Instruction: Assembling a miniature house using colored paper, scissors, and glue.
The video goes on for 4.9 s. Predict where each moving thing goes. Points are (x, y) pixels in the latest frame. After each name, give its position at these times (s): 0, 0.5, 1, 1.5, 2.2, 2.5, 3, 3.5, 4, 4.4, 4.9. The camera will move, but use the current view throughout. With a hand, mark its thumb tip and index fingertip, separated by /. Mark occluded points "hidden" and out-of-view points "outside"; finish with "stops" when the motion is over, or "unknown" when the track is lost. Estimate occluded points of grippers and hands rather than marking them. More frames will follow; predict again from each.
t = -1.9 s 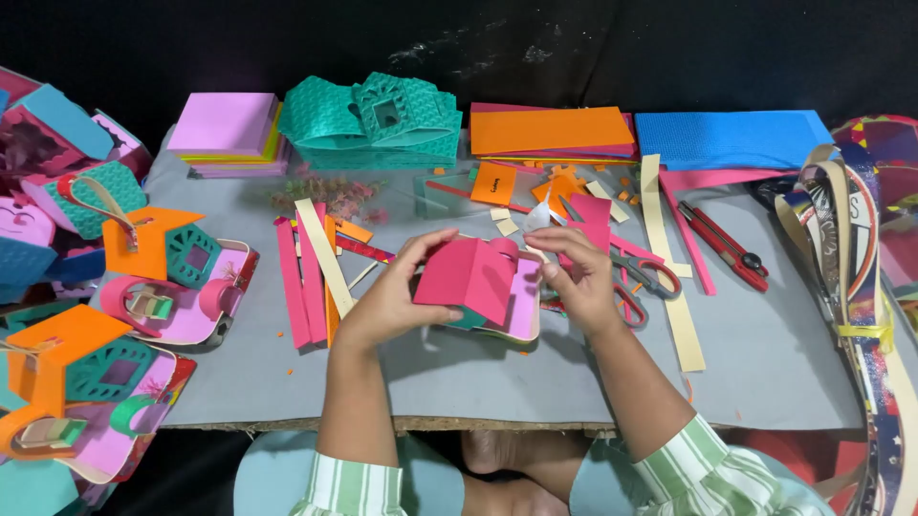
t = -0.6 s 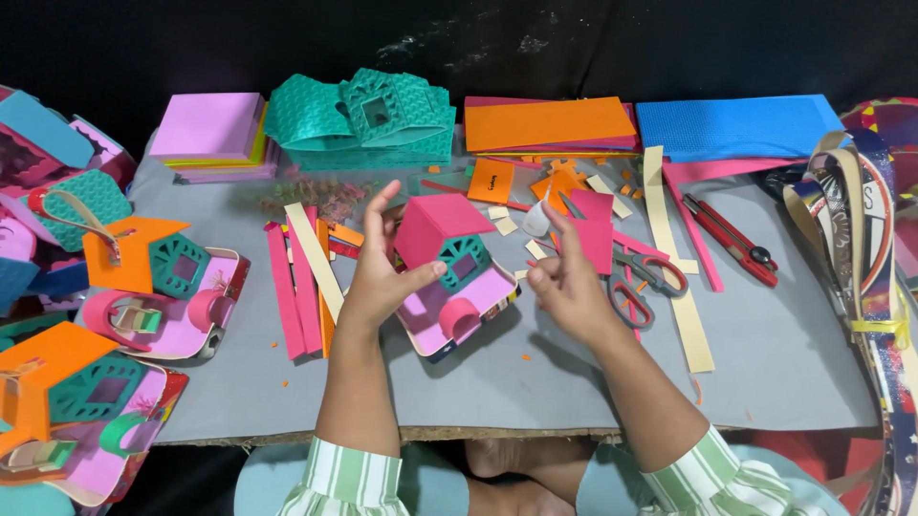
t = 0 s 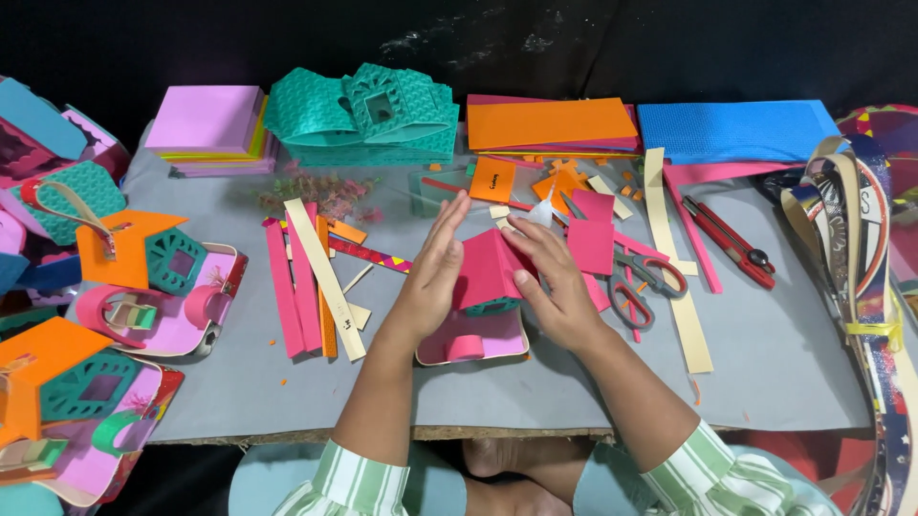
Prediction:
miniature house with pink roof on a lilac base: (483, 294) (487, 293) (491, 292) (491, 292) (491, 292) (492, 291) (493, 292) (498, 286) stops
left hand: (457, 242)/(471, 201) (492, 249)/(488, 201) (497, 258)/(491, 204) (505, 267)/(491, 205) (517, 275)/(490, 204) (515, 274)/(495, 209) (506, 268)/(492, 207) (493, 262)/(496, 209) (496, 261)/(499, 210) (496, 257)/(501, 210) (495, 258)/(505, 242)
right hand: (515, 269)/(499, 230) (515, 270)/(497, 225) (511, 273)/(496, 225) (511, 273)/(494, 226) (511, 274)/(494, 226) (511, 274)/(495, 226) (509, 280)/(498, 229) (511, 309)/(508, 232) (508, 297)/(508, 240) stops

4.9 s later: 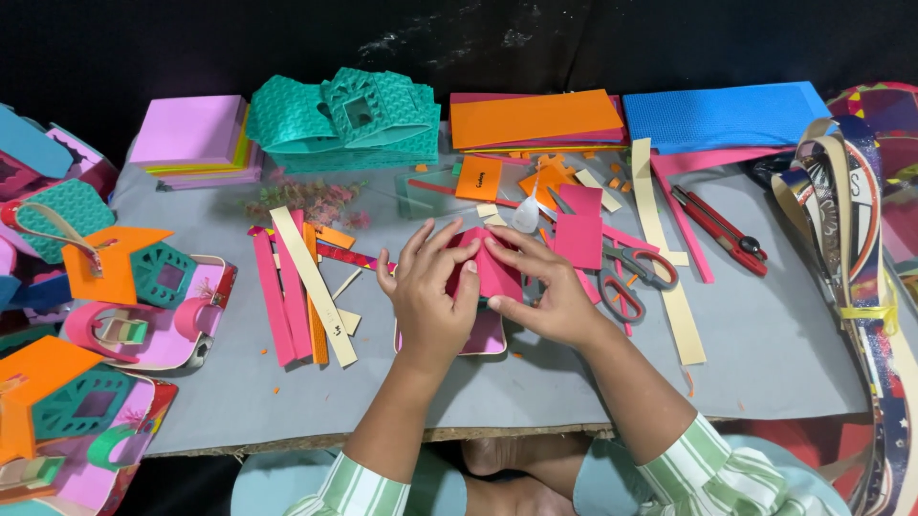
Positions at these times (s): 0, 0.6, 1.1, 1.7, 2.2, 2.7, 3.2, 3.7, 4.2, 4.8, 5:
miniature house with pink roof on a lilac base: (480, 290) (486, 290) (484, 292) (479, 296) (452, 302) (449, 292) (440, 310) stops
scissors with red and grey handles: (621, 264) (621, 264) (621, 264) (621, 264) (621, 264) (621, 264) (621, 264) (621, 264) (595, 289) (563, 286) (563, 286)
small pink paper square: (578, 239) (578, 239) (578, 239) (578, 239) (567, 241) (568, 241) (569, 240) (570, 240) (568, 244) (597, 210) (577, 222)
left hand: (471, 264)/(481, 248) (477, 273)/(481, 269) (478, 278)/(480, 275) (479, 287)/(480, 280) (466, 324)/(439, 226) (464, 293)/(445, 221) (410, 260)/(392, 230) (399, 258)/(405, 253) (402, 288)/(409, 254) (403, 273)/(421, 255) (413, 266)/(422, 252)
right hand: (484, 304)/(483, 246) (485, 305)/(483, 246) (485, 307)/(483, 247) (485, 309)/(483, 250) (576, 226)/(567, 210) (521, 233)/(522, 210) (532, 230)/(539, 213) (560, 248)/(573, 184) (581, 278)/(589, 236) (600, 240)/(619, 203) (592, 241)/(607, 215)

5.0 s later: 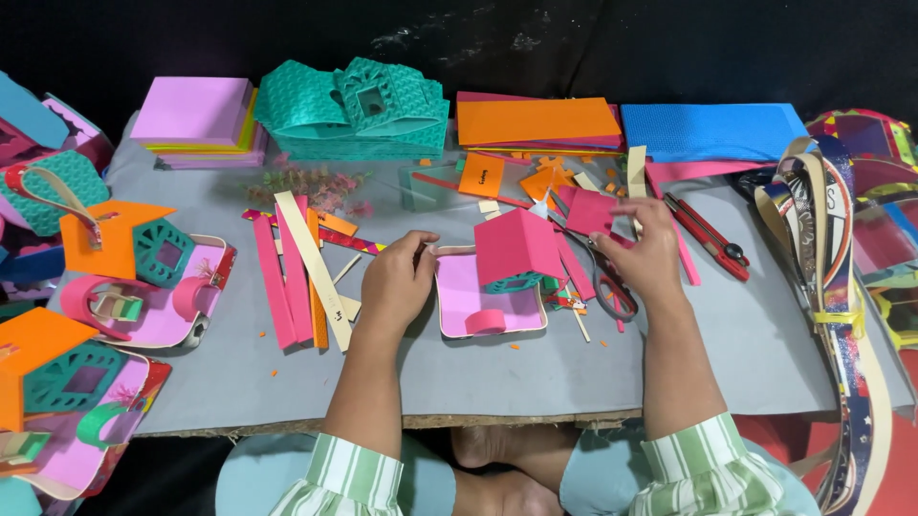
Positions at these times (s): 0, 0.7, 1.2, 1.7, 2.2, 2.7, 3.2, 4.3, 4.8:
short pink paper strip: hidden (602, 248) (502, 260) (480, 256) (471, 257) (462, 276) (462, 277) (462, 280) (460, 271)
left hand: (427, 252)/(436, 240) (431, 249)/(429, 230) (481, 274)/(462, 232) (462, 248)/(462, 239) (469, 271)/(464, 240) (456, 284)/(455, 253) (458, 282)/(459, 257) (458, 280)/(458, 256) (457, 274)/(455, 246)
right hand: (594, 238)/(610, 213) (609, 240)/(599, 235) (527, 274)/(521, 270) (497, 284)/(491, 275) (482, 282)/(475, 286) (540, 257)/(544, 243) (543, 250)/(544, 249) (546, 243)/(545, 249) (549, 245)/(545, 249)

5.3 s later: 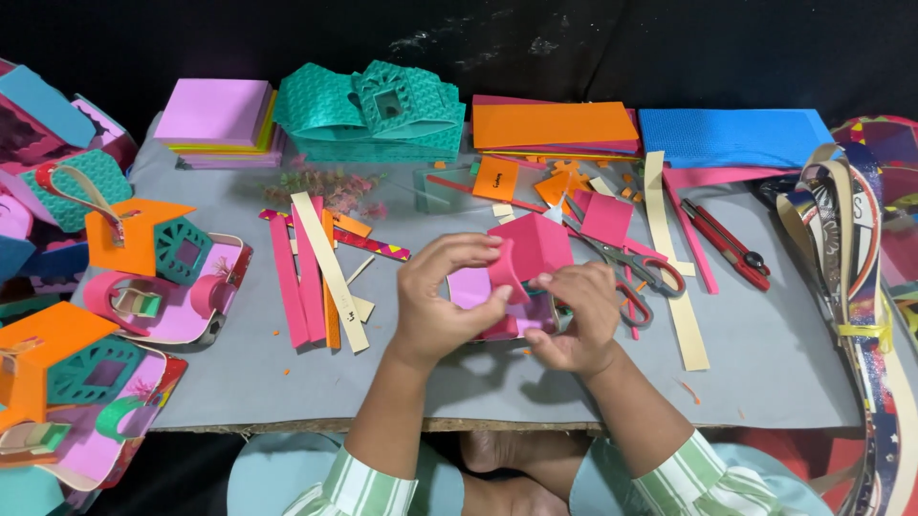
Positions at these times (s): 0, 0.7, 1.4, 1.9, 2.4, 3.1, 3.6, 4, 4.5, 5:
miniature house with pink roof on a lilac base: (521, 275) (521, 275) (512, 284) (495, 281) (501, 283) stops
short pink paper strip: (506, 269) (626, 210) (599, 233) (609, 228) (598, 212) (610, 216) (648, 211) (600, 219) stops
scissors with red and grey handles: (628, 261) (628, 261) (628, 261) (628, 261) (628, 261) (628, 261) (628, 261) (628, 261) (616, 283) (628, 285)
small pink paper square: (607, 218) (607, 218) (607, 218) (607, 218) (589, 221) (601, 216) (635, 216) (588, 223) (585, 215) (585, 215)
left hand: (510, 289)/(494, 254) (441, 232)/(423, 206) (465, 273)/(466, 241) (426, 263)/(446, 239) (434, 265)/(453, 243) stops
right hand: (520, 337)/(536, 276) (637, 245)/(638, 232) (623, 227)/(641, 203) (612, 243)/(624, 229) (574, 234)/(604, 214) (594, 228)/(611, 207) (628, 226)/(658, 205) (602, 231)/(624, 208) (598, 273)/(622, 244) (617, 258)/(635, 219)

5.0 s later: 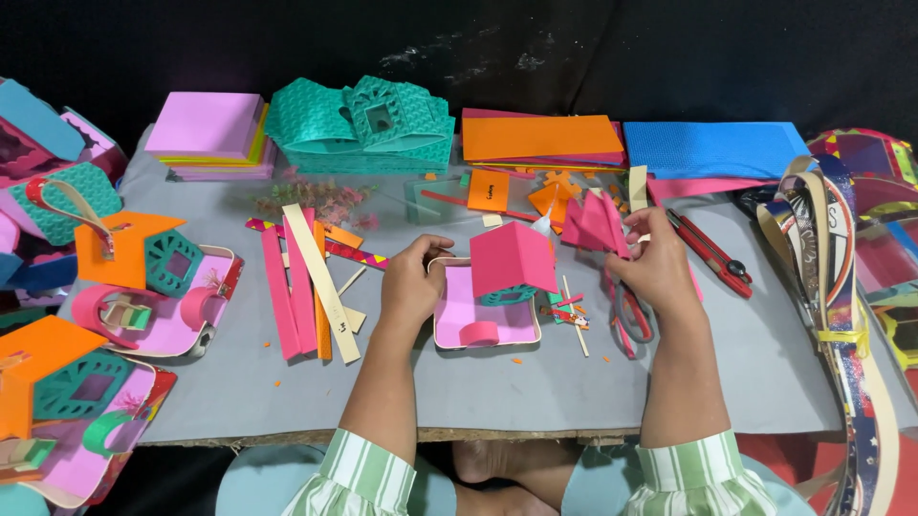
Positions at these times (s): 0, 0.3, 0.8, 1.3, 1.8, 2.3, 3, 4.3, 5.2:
short pink paper strip: (612, 226) (612, 226) (612, 226) (612, 226) (612, 226) (612, 226) (629, 211) (623, 214) (610, 216)
scissors with red and grey handles: (621, 285) (618, 279) (671, 266) (670, 277) (677, 272) (641, 271) (636, 292) stops
cream card strip with blue patterned reverse: (321, 282) (321, 282) (321, 282) (321, 282) (321, 282) (321, 282) (321, 282) (320, 232) (329, 269)
left hand: (435, 268)/(451, 248) (435, 267)/(451, 247) (433, 268)/(449, 248) (435, 268)/(451, 247) (432, 270)/(446, 246) (434, 268)/(450, 247) (433, 266)/(455, 247) (375, 250)/(368, 222) (420, 282)/(426, 273)
right hand: (608, 262)/(625, 224) (606, 249)/(621, 210) (682, 210)/(672, 189) (654, 247)/(662, 226) (688, 244)/(707, 224) (614, 243)/(628, 228) (633, 231)/(646, 224) (632, 240)/(631, 233) (615, 245)/(627, 208)

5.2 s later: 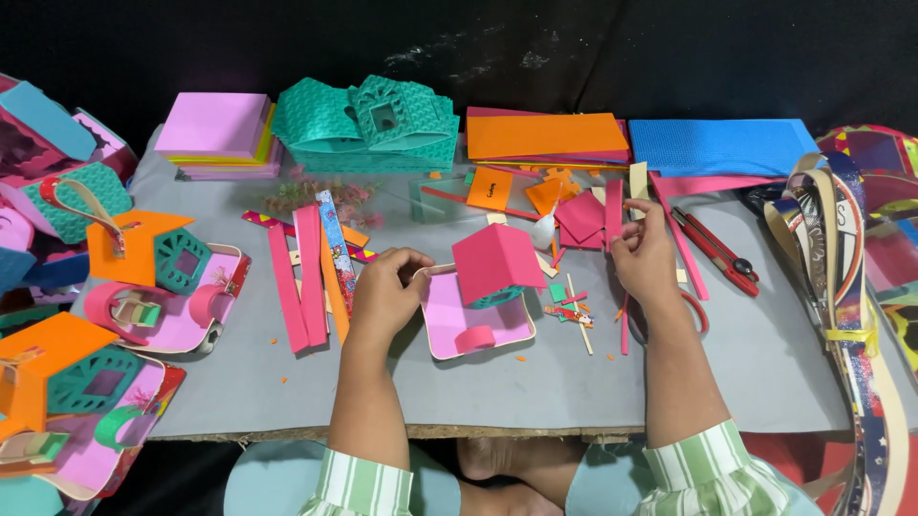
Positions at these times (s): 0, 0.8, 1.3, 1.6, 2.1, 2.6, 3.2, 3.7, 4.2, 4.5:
miniature house with pink roof on a lilac base: (486, 290) (488, 284) (490, 285) (493, 286) (496, 279) (502, 276) stops
short pink paper strip: (614, 212) (620, 220) (620, 220) (612, 213) (631, 186) (475, 284) (455, 275) (466, 286) stops
small white glue bottle: (544, 229) (547, 196) (513, 185) stops
left hand: (425, 278)/(431, 268) (430, 269)/(434, 261) (432, 268)/(435, 259) (433, 270)/(438, 262) (435, 264)/(432, 250) (492, 302)/(477, 257) (456, 282)/(452, 246) (464, 294)/(466, 263) (462, 295)/(463, 267) (465, 296)/(453, 254)
right hand: (620, 242)/(632, 205) (544, 199)/(557, 200) (519, 208)/(533, 157) (609, 214)/(616, 203) (632, 217)/(647, 202) (487, 305)/(485, 304) (517, 288)/(519, 287) (550, 275)/(549, 278) (555, 272)/(555, 274) (564, 266)/(567, 257)

